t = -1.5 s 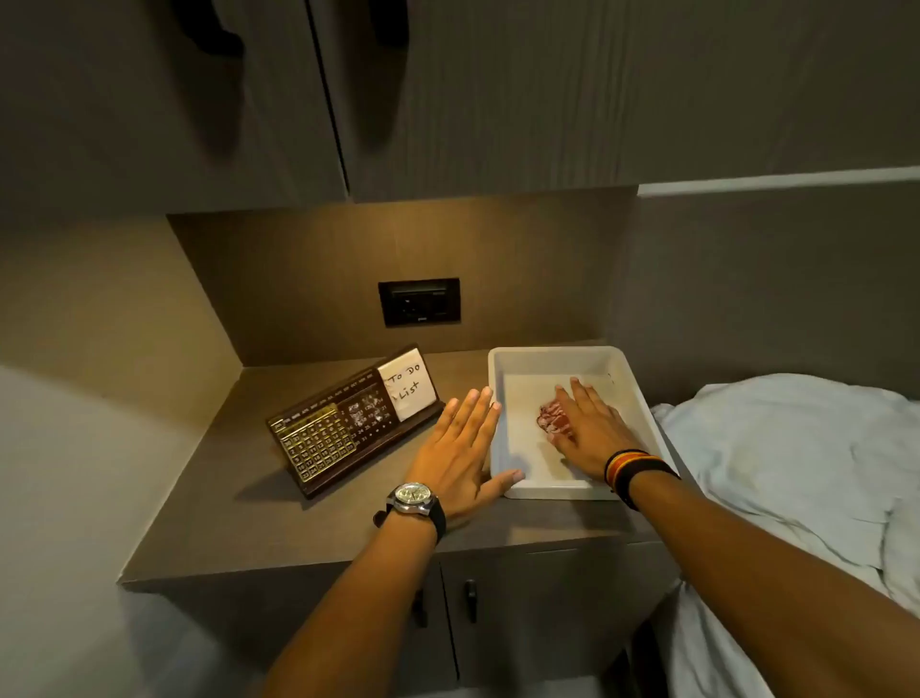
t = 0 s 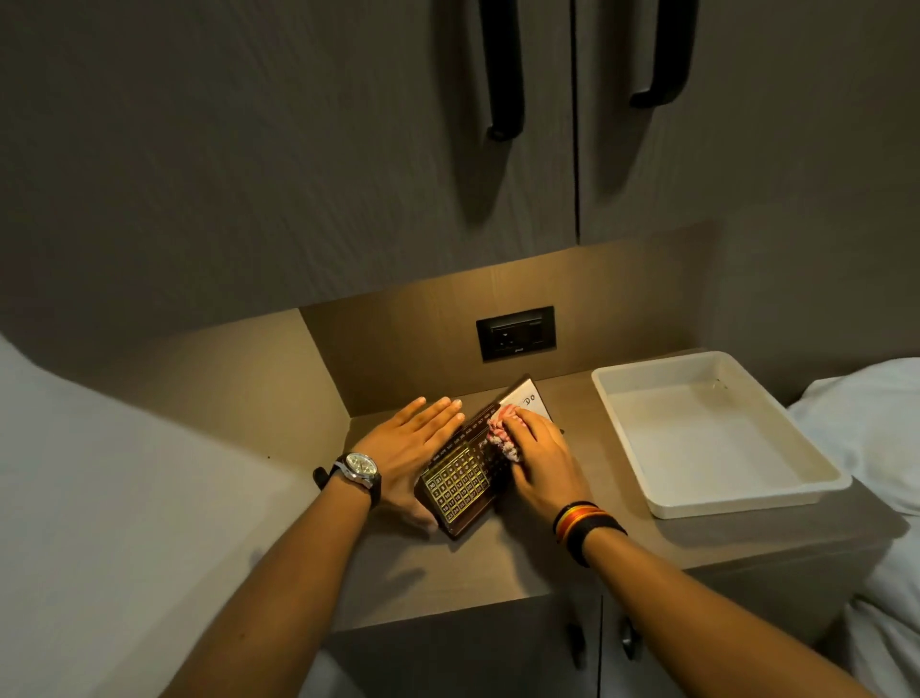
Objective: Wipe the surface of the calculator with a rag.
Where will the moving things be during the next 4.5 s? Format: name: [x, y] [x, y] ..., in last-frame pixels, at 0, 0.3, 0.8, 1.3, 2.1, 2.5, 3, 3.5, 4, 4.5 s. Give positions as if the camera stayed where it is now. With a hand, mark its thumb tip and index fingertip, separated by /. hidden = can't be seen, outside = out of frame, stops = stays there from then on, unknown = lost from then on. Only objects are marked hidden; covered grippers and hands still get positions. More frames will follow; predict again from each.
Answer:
red and white rag: [505, 432] [515, 442] [540, 453] [537, 456] [537, 447] [548, 451] [549, 457] [520, 434] [545, 454] [550, 465]
brown calculator-like desk calendar with white note: [483, 459] [490, 460] [525, 470] [529, 467] [530, 463] [531, 464] [532, 463] [525, 464] [532, 461] [536, 463]
left hand: [440, 516]/[457, 408] [448, 504]/[463, 405] [516, 543]/[508, 414] [520, 544]/[508, 414] [528, 534]/[501, 413] stops
right hand: [516, 462]/[508, 415] [528, 467]/[521, 421] [540, 479]/[540, 435] [535, 485]/[536, 437] [539, 472]/[534, 430] [543, 474]/[541, 437] [549, 489]/[539, 450] [526, 446]/[508, 419] [552, 493]/[536, 444] [556, 499]/[540, 453]

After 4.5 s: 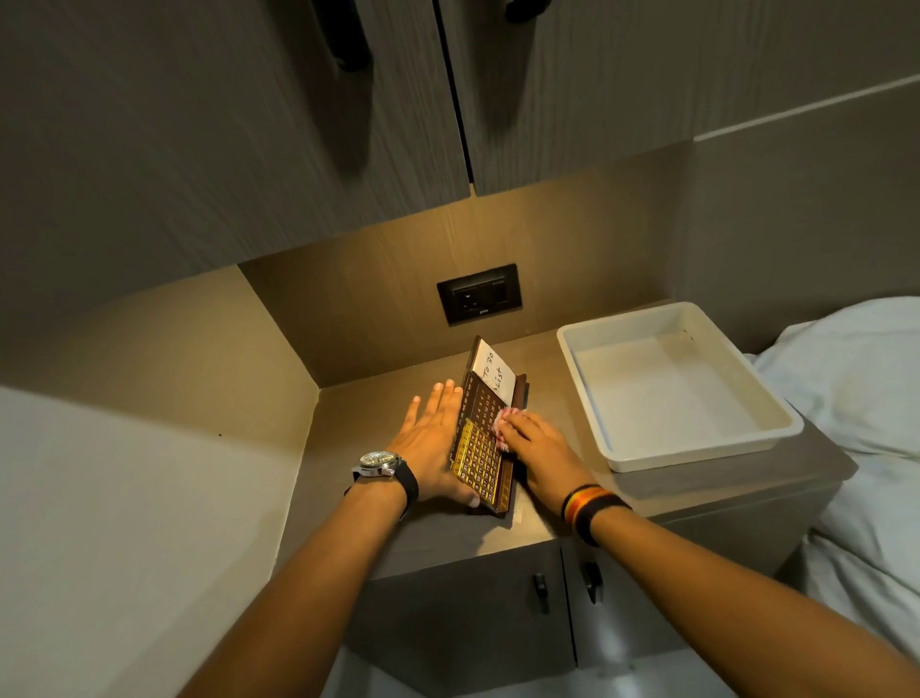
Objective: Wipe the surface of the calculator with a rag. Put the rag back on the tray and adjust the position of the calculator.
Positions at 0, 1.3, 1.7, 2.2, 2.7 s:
red and white rag: [505, 427] [650, 365] [643, 384] [659, 378] [659, 378]
left hand: [485, 495]/[457, 381] [627, 421]/[582, 379] [625, 428]/[583, 387] [550, 456]/[480, 435] [503, 450]/[429, 477]
right hand: [515, 460]/[499, 416] [661, 385]/[642, 365] [630, 401]/[634, 369] [510, 356]/[516, 338] [493, 337]/[491, 360]

